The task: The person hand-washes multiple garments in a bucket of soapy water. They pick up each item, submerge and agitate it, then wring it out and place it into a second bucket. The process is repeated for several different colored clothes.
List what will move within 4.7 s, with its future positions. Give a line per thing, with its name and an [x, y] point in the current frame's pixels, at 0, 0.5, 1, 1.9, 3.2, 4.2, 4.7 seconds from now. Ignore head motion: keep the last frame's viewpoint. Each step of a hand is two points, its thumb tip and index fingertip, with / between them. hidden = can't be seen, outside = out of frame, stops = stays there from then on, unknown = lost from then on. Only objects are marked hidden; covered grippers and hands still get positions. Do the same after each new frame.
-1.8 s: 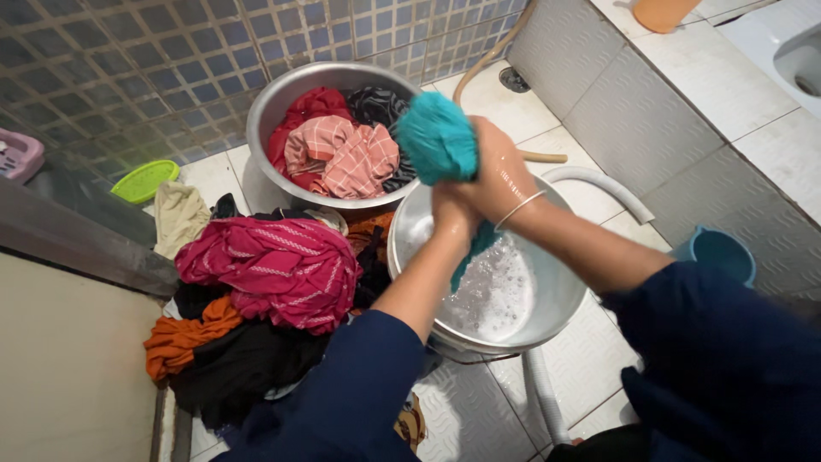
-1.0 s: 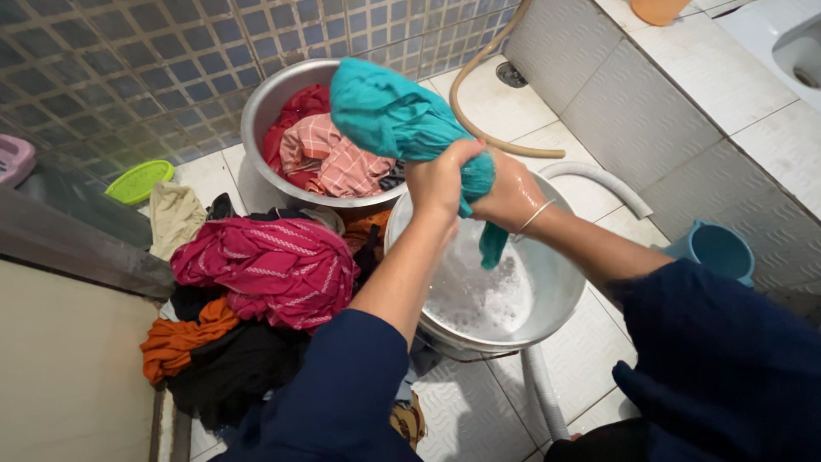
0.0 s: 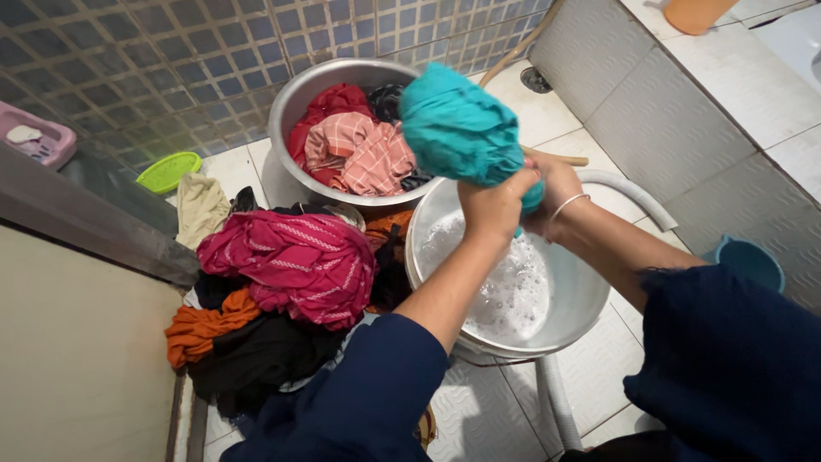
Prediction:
teal cloth: [464, 131] [519, 150] [420, 92] [265, 260] [263, 268] stops
navy blue garment: hidden hidden hidden [270, 446] [530, 210] [512, 231] [506, 238]
left hand: [532, 171]/[524, 164] [542, 218]/[541, 210] [475, 136]/[461, 132] [249, 238]/[175, 225] [446, 263]/[435, 219] [472, 237]/[465, 242] [477, 233]/[471, 237]
right hand: [519, 150]/[502, 156] [514, 213]/[503, 234] [479, 155]/[461, 187] [319, 408]/[317, 397] [582, 192]/[569, 180] [486, 285]/[477, 264] [534, 224]/[520, 209]

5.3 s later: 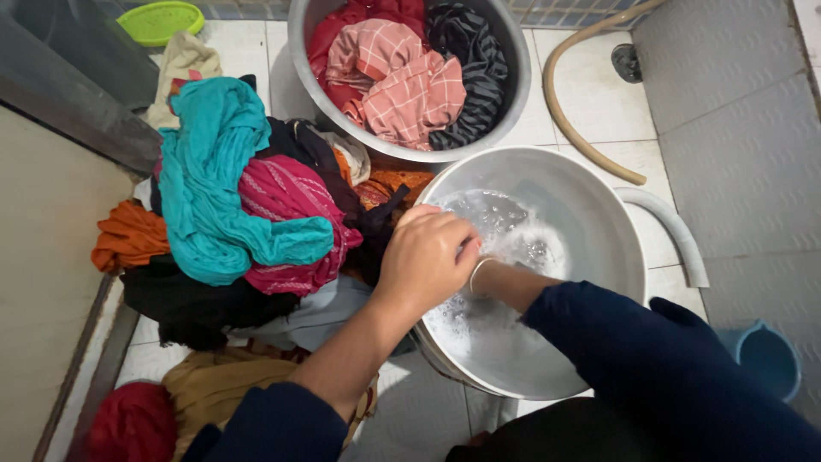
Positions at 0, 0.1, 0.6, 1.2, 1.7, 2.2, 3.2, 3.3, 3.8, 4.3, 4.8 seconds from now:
navy blue garment: [512, 257] [512, 259] [511, 267] [512, 260] [513, 254] [509, 265] [503, 286] [504, 286] [493, 283] [571, 204] [527, 228]
left hand: [477, 241]/[469, 246] [477, 242]/[469, 245] [480, 240]/[470, 242] [477, 236]/[470, 237] [482, 238]/[473, 241] [480, 238]/[470, 242] [480, 239]/[468, 242] [479, 239]/[467, 241] [480, 242]/[469, 240] [566, 281]/[545, 141] [553, 256]/[543, 215]
right hand: [454, 295]/[451, 280] [458, 290]/[454, 276] [517, 253]/[517, 226] [475, 299]/[465, 270] [517, 235]/[513, 218] [458, 289]/[454, 273] [485, 274]/[474, 261] [481, 291]/[470, 268] [479, 262]/[474, 238] [584, 218]/[595, 153] [569, 223]/[565, 151]

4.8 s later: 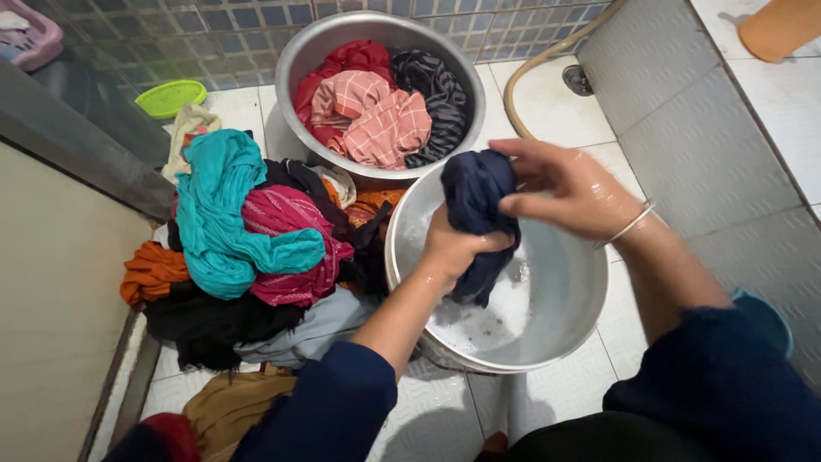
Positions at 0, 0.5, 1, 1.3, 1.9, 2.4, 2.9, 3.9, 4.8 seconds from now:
navy blue garment: [480, 216] [488, 255] [471, 229] [433, 180] [434, 198] [426, 193] [449, 200] [289, 180] [295, 167]
left hand: [508, 237]/[495, 204] [514, 254]/[516, 237] [507, 236]/[486, 217] [464, 183]/[455, 175] [381, 177]/[430, 165] [403, 172]/[418, 159] [469, 200]/[454, 180] [262, 144]/[256, 175] [316, 179]/[306, 142]
right hand: [510, 204]/[496, 144] [481, 209]/[480, 182] [448, 203]/[463, 165] [449, 265]/[448, 172] [471, 219]/[484, 175] [481, 216]/[491, 168] [507, 193]/[475, 191] [341, 203]/[351, 158] [428, 233]/[427, 209]

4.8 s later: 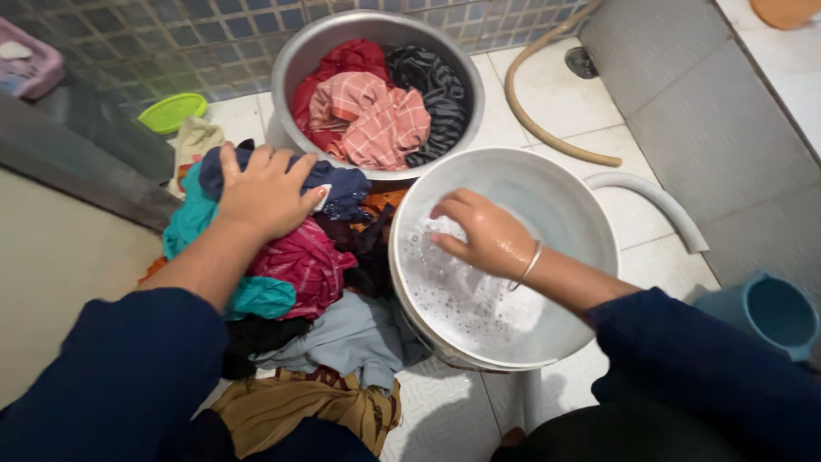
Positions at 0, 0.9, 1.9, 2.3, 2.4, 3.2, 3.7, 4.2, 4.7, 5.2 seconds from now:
navy blue garment: [301, 184] [318, 188] stops
white and blue plastic bucket: [503, 259] [543, 246] [594, 233] [594, 233] [594, 233] [594, 233] [594, 233] [594, 233] [594, 233] [681, 285]
round metal basin: [378, 95] [378, 95] [378, 95] [378, 95] [366, 97] [393, 127] [463, 220] [468, 266] [460, 270] [466, 262]
left hand: [322, 194]/[311, 157] [446, 242]/[428, 239] [353, 212]/[356, 172] [355, 218]/[360, 176] [355, 218]/[358, 177] [316, 212]/[313, 189] [349, 227]/[338, 218] [391, 232]/[392, 231] [399, 219]/[396, 187] [398, 219]/[404, 202]
right hand: [436, 243]/[434, 219] [611, 233]/[624, 222] [750, 215]/[797, 198] [463, 170]/[466, 145] [421, 202]/[418, 167] [418, 218]/[421, 210] [444, 327]/[443, 316] [441, 393]/[439, 381] [599, 305]/[607, 300] [753, 365]/[729, 384]

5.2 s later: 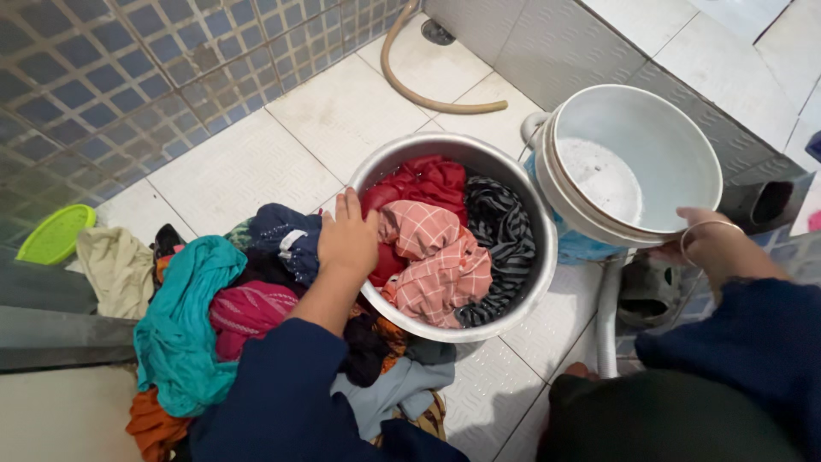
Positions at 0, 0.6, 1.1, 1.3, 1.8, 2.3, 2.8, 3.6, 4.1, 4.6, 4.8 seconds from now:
white and blue plastic bucket: [622, 173] [613, 139] [584, 101] [575, 102] [567, 85] [552, 52] [569, 32] [247, 49] [231, 108] stops
left hand: [368, 231]/[364, 213] [372, 226]/[360, 201] [373, 224]/[360, 192] [375, 225]/[358, 188] [376, 227]/[357, 189] [381, 232]/[356, 189] [380, 230]/[358, 193] [380, 229]/[364, 195] [364, 220]/[359, 209] [357, 218]/[352, 195] [361, 218]/[358, 194]
right hand: [677, 209]/[668, 231] [678, 93]/[677, 116] [588, 45]/[610, 57] [564, 53]/[589, 66] [527, 49]/[563, 58] [480, 61]/[525, 43] [486, 61]/[532, 36] [359, 20]/[374, 45] [350, 103]/[345, 123] [400, 173]/[403, 168] [433, 230]/[443, 201]

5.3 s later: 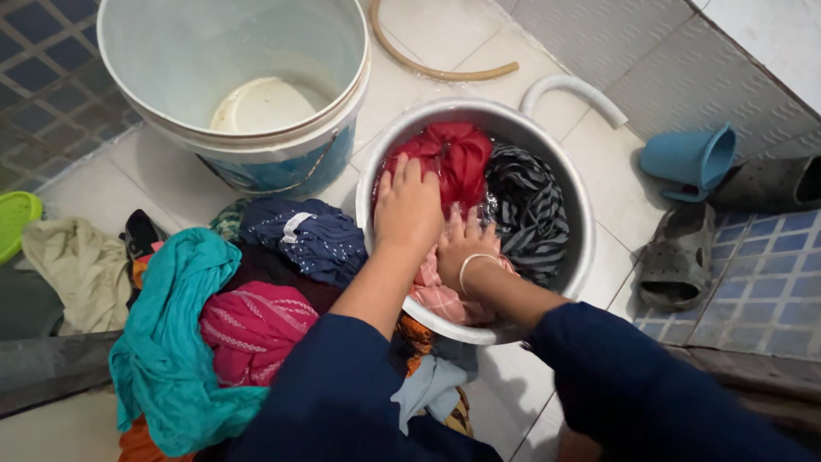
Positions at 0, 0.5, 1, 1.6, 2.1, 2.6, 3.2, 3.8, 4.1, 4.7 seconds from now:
red garment: [446, 157] [446, 174] [436, 176] [463, 195] [440, 182] [441, 192] [486, 154] [479, 124] [507, 132] [442, 133]
left hand: [430, 193]/[426, 181] [425, 260]/[417, 239] [440, 259]/[421, 254] [446, 190]/[425, 165] [436, 244]/[418, 223] [452, 242]/[439, 169] [496, 232]/[418, 151] [432, 104]/[429, 93] [472, 96]/[477, 82] [409, 134]/[439, 114]
right hand: [443, 259]/[444, 225] [447, 235]/[457, 226] [418, 214]/[425, 173] [488, 199]/[497, 169] [440, 227]/[435, 218] [482, 186]/[465, 177] [536, 126]/[539, 97] [555, 141]/[545, 93] [541, 131]/[496, 111] [526, 113]/[477, 102]

